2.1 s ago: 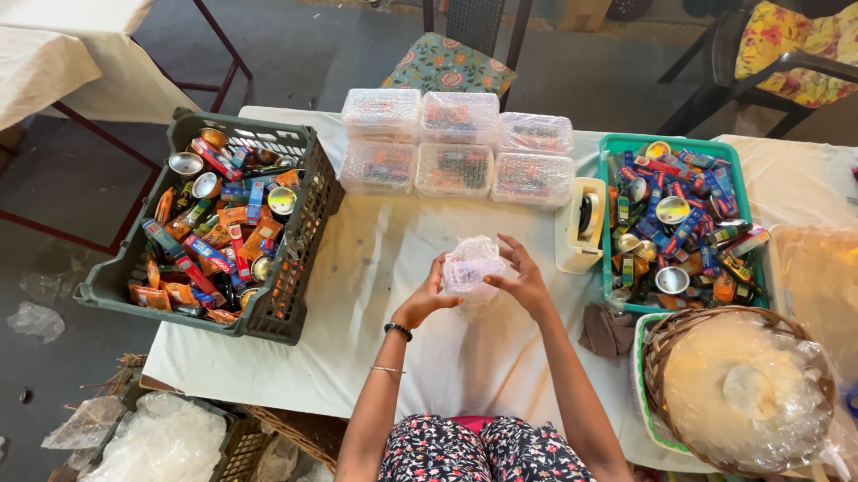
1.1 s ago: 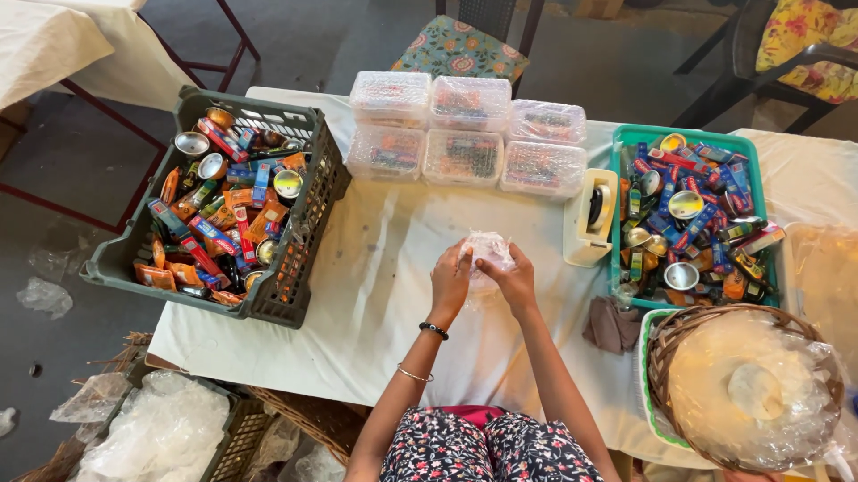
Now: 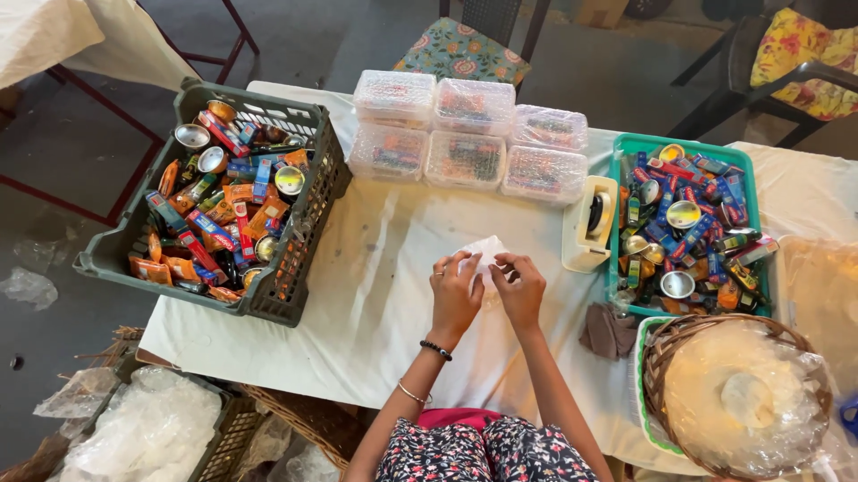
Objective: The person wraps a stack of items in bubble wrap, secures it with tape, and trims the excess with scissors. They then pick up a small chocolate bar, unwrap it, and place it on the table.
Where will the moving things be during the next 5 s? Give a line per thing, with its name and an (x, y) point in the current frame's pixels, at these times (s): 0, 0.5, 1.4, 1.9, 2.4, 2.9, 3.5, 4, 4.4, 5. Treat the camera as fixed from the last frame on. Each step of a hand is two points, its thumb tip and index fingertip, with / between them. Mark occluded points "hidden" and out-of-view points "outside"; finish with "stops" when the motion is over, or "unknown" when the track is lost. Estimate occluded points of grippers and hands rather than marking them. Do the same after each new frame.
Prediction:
bubble-wrapped plastic box: (484, 265) (490, 265) (486, 270) (488, 253) (487, 253) (490, 249) (489, 251) (485, 245) (486, 247) (490, 251)
left hand: (480, 278)/(479, 255) (479, 252)/(472, 248) (481, 256)/(483, 242) (480, 256)/(486, 242) (485, 253)/(479, 250) (484, 248)/(480, 245) (485, 249)/(480, 229) (478, 243)/(481, 233) (478, 250)/(481, 242) (484, 255)/(477, 259)
right hand: (492, 266)/(499, 258) (494, 262)/(504, 237) (498, 258)/(494, 246) (507, 267)/(490, 250) (600, 227)/(597, 231) (594, 261)/(602, 265) (496, 243)/(500, 247) (507, 245)/(508, 251) (492, 242)/(492, 248) (490, 250)/(490, 257)

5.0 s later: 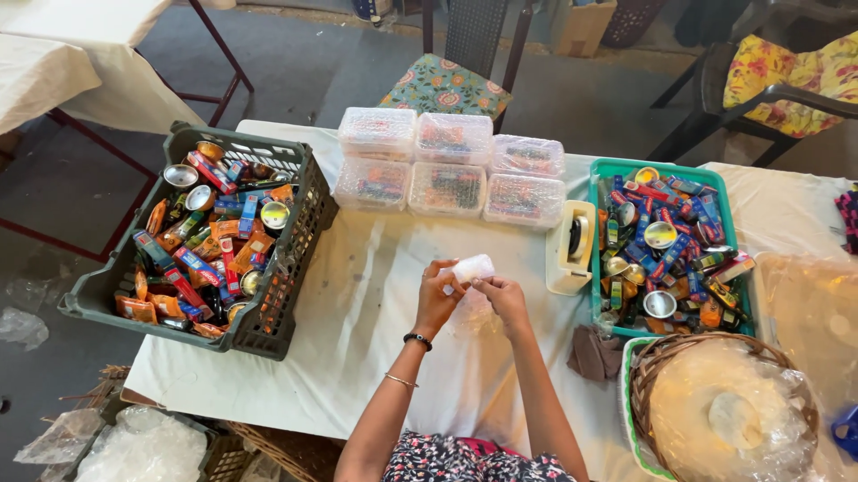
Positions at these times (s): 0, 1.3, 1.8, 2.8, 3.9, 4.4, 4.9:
bubble-wrapped plastic box: (473, 283) (443, 338) (458, 298) (473, 312) (468, 311) (473, 308) (475, 308)
left hand: (468, 287)/(460, 291) (417, 295)/(411, 308) (434, 278)/(425, 277) (462, 331)/(454, 291) (470, 324)/(462, 293) (469, 303)/(464, 290) (471, 301)/(465, 293)
right hand: (474, 281)/(475, 288) (478, 340)/(471, 332) (483, 321)/(489, 292) (487, 304)/(490, 282) (483, 316)/(490, 306) (488, 311)/(495, 306) (480, 298)/(493, 282)

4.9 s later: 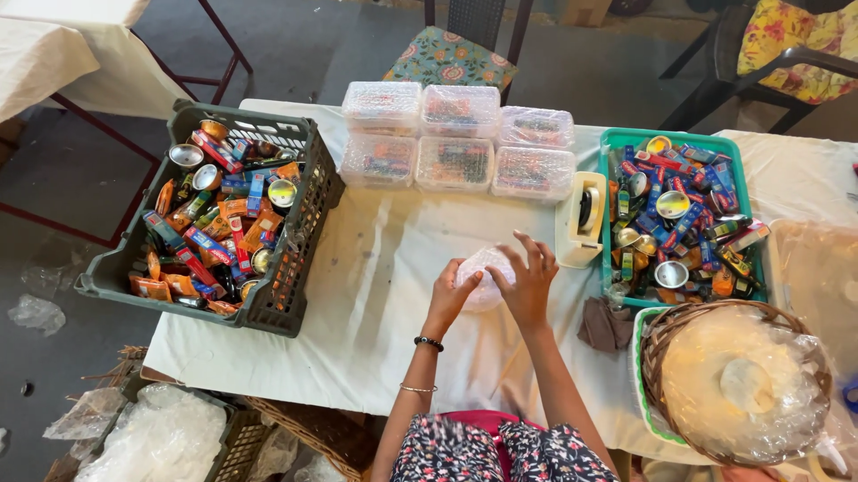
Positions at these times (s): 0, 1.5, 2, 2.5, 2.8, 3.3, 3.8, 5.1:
bubble-wrapped plastic box: (484, 278) (490, 276) (476, 280) (476, 284) (479, 276) (472, 265) (476, 269) (469, 276)
left hand: (480, 272)/(474, 265) (478, 292)/(477, 273) (468, 272)/(452, 244) (472, 275)/(480, 266) (474, 280)/(477, 262) (461, 267)/(463, 256) (464, 272)/(463, 261) (464, 281)/(460, 269)
right hand: (490, 269)/(502, 252) (492, 271)/(514, 261) (491, 275)/(492, 266) (494, 273)/(486, 265) (494, 268)/(487, 258) (590, 234)/(588, 241) (587, 266)/(595, 270) (483, 284)/(505, 261)

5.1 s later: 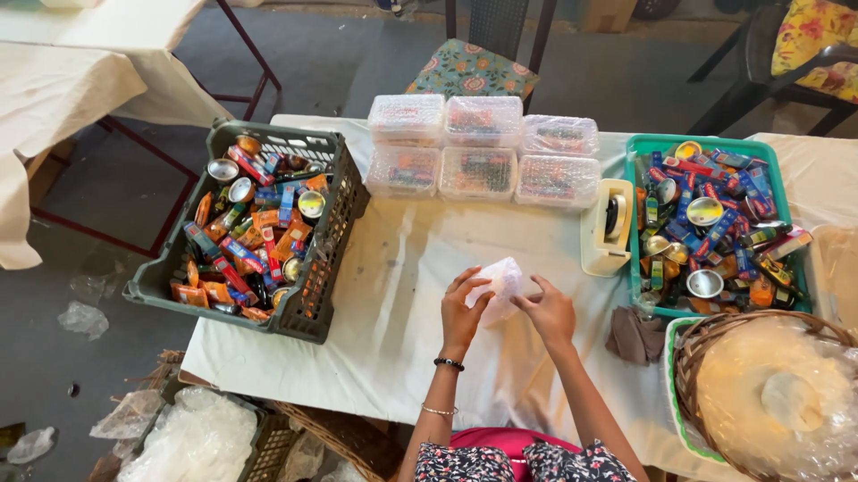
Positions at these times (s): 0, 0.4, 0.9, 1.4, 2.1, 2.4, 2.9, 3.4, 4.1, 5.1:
bubble-wrapped plastic box: (497, 289) (489, 293) (567, 125) stops
brown cloth piece: (629, 336) (629, 336) (629, 336) (629, 336) (619, 316) (616, 327) (619, 370) (619, 364) (622, 364) (601, 360)
brown wiping cloth: (646, 333) (646, 333) (646, 333) (646, 333) (613, 351) (600, 357) (580, 368) (575, 359) (578, 359) (556, 354)
small orange packet: (292, 240) (292, 240) (292, 240) (292, 240) (292, 240) (292, 240) (292, 240) hidden hidden (337, 218)
left hand: (493, 295)/(488, 283) (490, 293)/(453, 263) (487, 301)/(478, 285) (479, 314)/(472, 293) (347, 426)/(324, 421) outside (255, 292)/(240, 281) (324, 250)/(302, 226) (296, 222)/(282, 219) (312, 221)/(301, 215)
right hand: (512, 298)/(534, 274) (495, 303)/(507, 271) (562, 121)/(580, 86) (500, 296)/(514, 267) (616, 318)/(627, 309) (618, 323)/(621, 325) (577, 366)/(581, 360) (572, 361)/(579, 359) (573, 363)/(583, 356) (561, 352)/(576, 346)

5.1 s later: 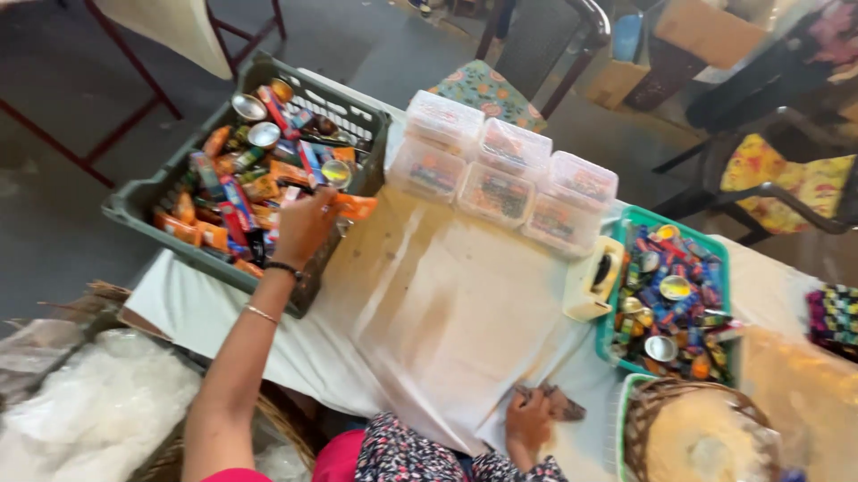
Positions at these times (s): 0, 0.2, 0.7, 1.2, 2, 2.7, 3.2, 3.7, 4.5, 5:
brown cloth piece: (564, 407) (572, 412) (575, 411) (574, 415) (568, 415) (574, 418) (573, 415) (573, 412) (544, 371) (532, 292)
brown wiping cloth: (528, 394) (535, 397) (539, 400) (539, 403) (531, 404) (538, 407) (538, 404) (538, 402) (552, 379) (529, 326)
small orange packet: (353, 206) (388, 242) (423, 278) stops
small red and blue carton: hidden hidden hidden hidden hidden (375, 212) (416, 243) stops
left hand: (342, 205)/(332, 196) (361, 211)/(365, 196) (315, 199)/(300, 170) (313, 164)/(312, 154) (335, 209)/(344, 182) (342, 184)/(345, 160) (330, 162)/(330, 149) (332, 162)/(329, 156) (494, 321)/(496, 317) (488, 311)/(494, 310)

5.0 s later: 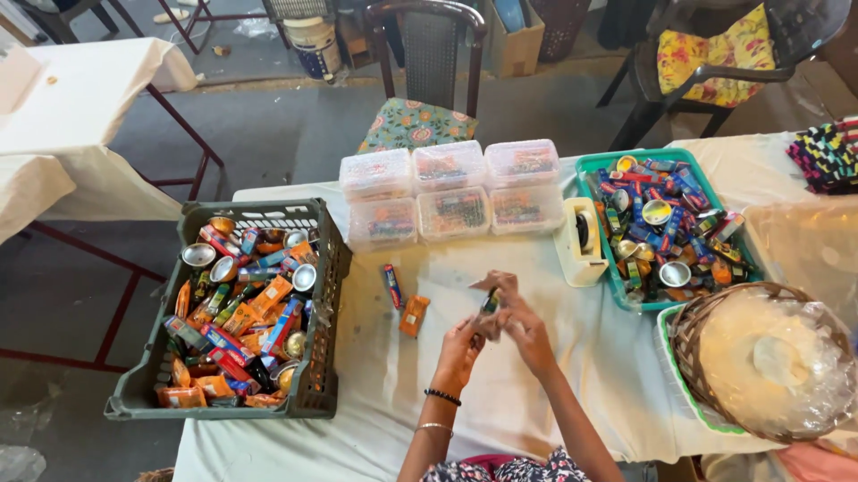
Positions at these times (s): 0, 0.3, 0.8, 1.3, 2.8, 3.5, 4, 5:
brown cloth piece: (497, 284) (607, 334) stops
brown wiping cloth: (504, 319) (488, 335) (494, 337) (513, 333) (467, 359) (484, 369) (487, 353) (495, 314)
small dark green-labelled bottle: (489, 305) (514, 307) (496, 312) (460, 308) (445, 335) (473, 336) (508, 314) (472, 303)
left hand: (475, 316)/(481, 313) (483, 332)/(495, 328) (488, 332)/(496, 326) (462, 328)/(461, 318) (451, 343)/(457, 342) (483, 352)/(486, 345) (490, 344)/(498, 348) (486, 304)/(482, 294)
right hand: (504, 315)/(493, 314) (488, 330)/(474, 331) (494, 324)/(497, 305) (533, 318)/(514, 317) (612, 358)/(636, 343) (492, 370)/(491, 344) (485, 340)/(472, 343) (506, 296)/(494, 318)

